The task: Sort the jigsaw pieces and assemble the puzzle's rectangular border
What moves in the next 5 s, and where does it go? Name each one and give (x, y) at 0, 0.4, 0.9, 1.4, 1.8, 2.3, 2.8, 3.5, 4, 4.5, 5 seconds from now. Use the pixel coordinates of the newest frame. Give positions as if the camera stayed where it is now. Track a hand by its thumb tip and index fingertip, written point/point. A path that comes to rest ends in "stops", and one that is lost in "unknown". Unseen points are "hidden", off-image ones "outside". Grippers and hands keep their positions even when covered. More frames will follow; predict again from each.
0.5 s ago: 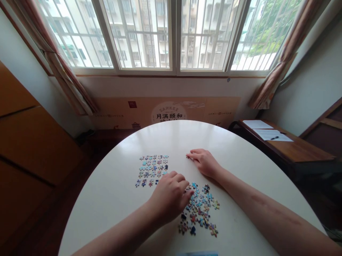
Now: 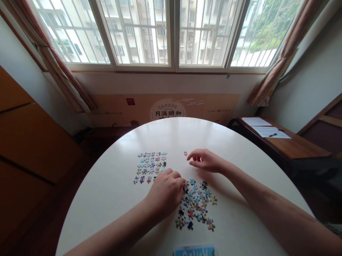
bright blue jigsaw piece: (192, 182) (192, 182) (192, 158) (193, 157) (193, 157) (189, 153) stops
pale yellow jigsaw piece: (186, 183) (186, 183) (186, 178) (186, 179) (186, 179) (187, 178) (189, 177) (192, 176) (196, 153) (195, 153) (193, 153)
right hand: (192, 163)/(187, 162) (196, 184)/(191, 183) (196, 158)/(191, 160) (189, 157)/(185, 155) (196, 155)/(191, 155) (193, 154)/(189, 153) (192, 153)/(188, 153) (196, 178)/(191, 179) (197, 154)/(194, 156) (196, 153)/(193, 155) (192, 156)/(188, 152)

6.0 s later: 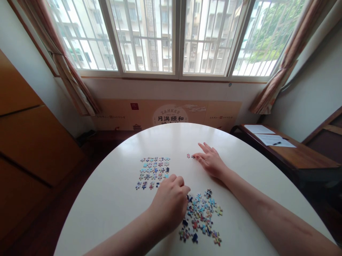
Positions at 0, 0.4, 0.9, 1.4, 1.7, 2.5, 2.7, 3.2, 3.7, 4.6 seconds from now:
blue multicolored jigsaw piece: hidden hidden hidden hidden hidden (201, 170) (205, 157) (202, 156) stops
reddish multicolored jigsaw piece: hidden hidden hidden hidden hidden (184, 196) (186, 189) (188, 187) (190, 185) (195, 181)
left hand: (184, 197)/(189, 198) (184, 197)/(189, 198) (185, 196)/(189, 198) (184, 196)/(188, 198) (177, 192)/(183, 196) (179, 193)/(188, 198) (183, 191)/(188, 194) (182, 191)/(188, 194) (176, 194)/(188, 189) (178, 189)/(188, 193)
right hand: (196, 157)/(193, 157) (197, 156)/(193, 156) (202, 155)/(199, 159) (202, 154)/(200, 157) (198, 163)/(196, 165) (203, 169)/(201, 172) (209, 158)/(204, 159) (206, 156)/(202, 157) (206, 157)/(202, 157) (198, 181)/(195, 182)

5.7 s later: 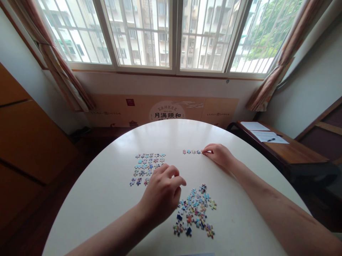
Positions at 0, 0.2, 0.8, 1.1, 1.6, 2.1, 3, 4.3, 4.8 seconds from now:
dark navy jigsaw piece: (203, 188) (203, 188) (204, 188) (209, 185) (189, 171) (189, 171) (184, 163) (185, 157) (185, 157)
left hand: (175, 183)/(184, 187) (173, 181)/(181, 188) (175, 193)/(189, 197) (176, 194)/(187, 195) (177, 197)/(184, 200) (177, 199)/(181, 204) (178, 200)/(180, 206) stops
right hand: (205, 153)/(202, 154) (205, 152)/(203, 153) (208, 189)/(204, 188) (212, 186)/(210, 184) (190, 167)/(191, 170) (192, 172)/(190, 173) (191, 165)/(184, 166) (195, 166)/(190, 166) (208, 186)/(201, 189)

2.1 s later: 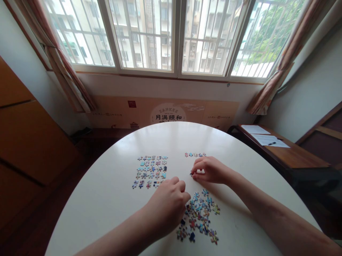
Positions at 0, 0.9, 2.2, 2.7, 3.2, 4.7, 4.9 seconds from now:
dark navy jigsaw piece: (192, 174) (186, 166) (187, 160) stops
light blue jigsaw piece: (205, 193) (205, 193) (205, 193) (207, 187) (194, 162) stops
left hand: (180, 202)/(184, 208) (181, 204)/(183, 210) (182, 204)/(184, 209) (181, 205)/(185, 209) (182, 206)/(185, 210) (182, 203)/(185, 209) (181, 200)/(193, 203)
right hand: (194, 176)/(192, 176) (193, 168)/(186, 169) (197, 170)/(192, 169) (210, 190)/(204, 193) (197, 161)/(195, 161) (198, 156)/(197, 162) (197, 161)/(195, 166)

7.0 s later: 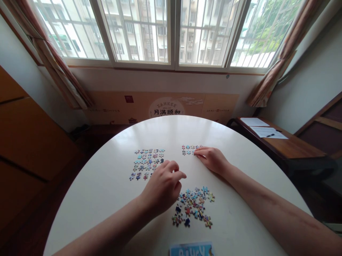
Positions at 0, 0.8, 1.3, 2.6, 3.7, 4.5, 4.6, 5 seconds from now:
sky blue jigsaw piece: (205, 189) (204, 188) (201, 165) (198, 153) stops
blue and white jigsaw piece: hidden hidden (197, 191) (197, 191) (205, 167) (205, 154) stops
left hand: (175, 180)/(186, 179) (175, 180)/(185, 182) (175, 182)/(186, 183) (176, 181)/(186, 183) (182, 192)/(196, 197) (182, 191)/(194, 191) (183, 190)/(194, 190) (184, 189)/(193, 188)
right hand: (198, 155)/(192, 155) (208, 188)/(201, 190) (207, 165)/(202, 166) (202, 153)/(199, 152) (208, 165)/(205, 166) (207, 150)/(204, 152) (208, 150)/(204, 151) (207, 154)/(204, 154)

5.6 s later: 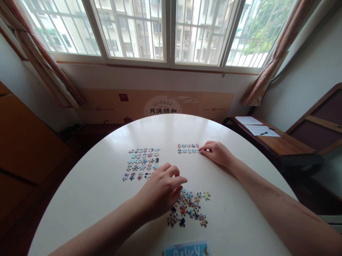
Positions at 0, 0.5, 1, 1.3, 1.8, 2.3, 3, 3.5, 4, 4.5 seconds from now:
yellow-green jigsaw piece: (206, 196) (206, 196) (204, 184) (190, 168) (183, 162) (180, 158) stops
blue and lilac jigsaw piece: hidden hidden (192, 186) (182, 173) (180, 168) (184, 172) (184, 169) (185, 158) (185, 158) hidden
left hand: (179, 186)/(188, 184) (176, 191)/(190, 192) (181, 190)/(191, 187) (180, 178)/(182, 172) (179, 177)/(179, 170) (181, 182)/(182, 175) (172, 178)/(177, 175) stops
right hand: (202, 151)/(199, 152) (203, 183)/(205, 180) (210, 184)/(205, 184) (196, 168)/(190, 169) (188, 162)/(185, 164) (185, 161)/(183, 163) (188, 169)/(185, 172) (189, 159)/(188, 162) (189, 158)/(187, 161) (186, 159)/(181, 158)

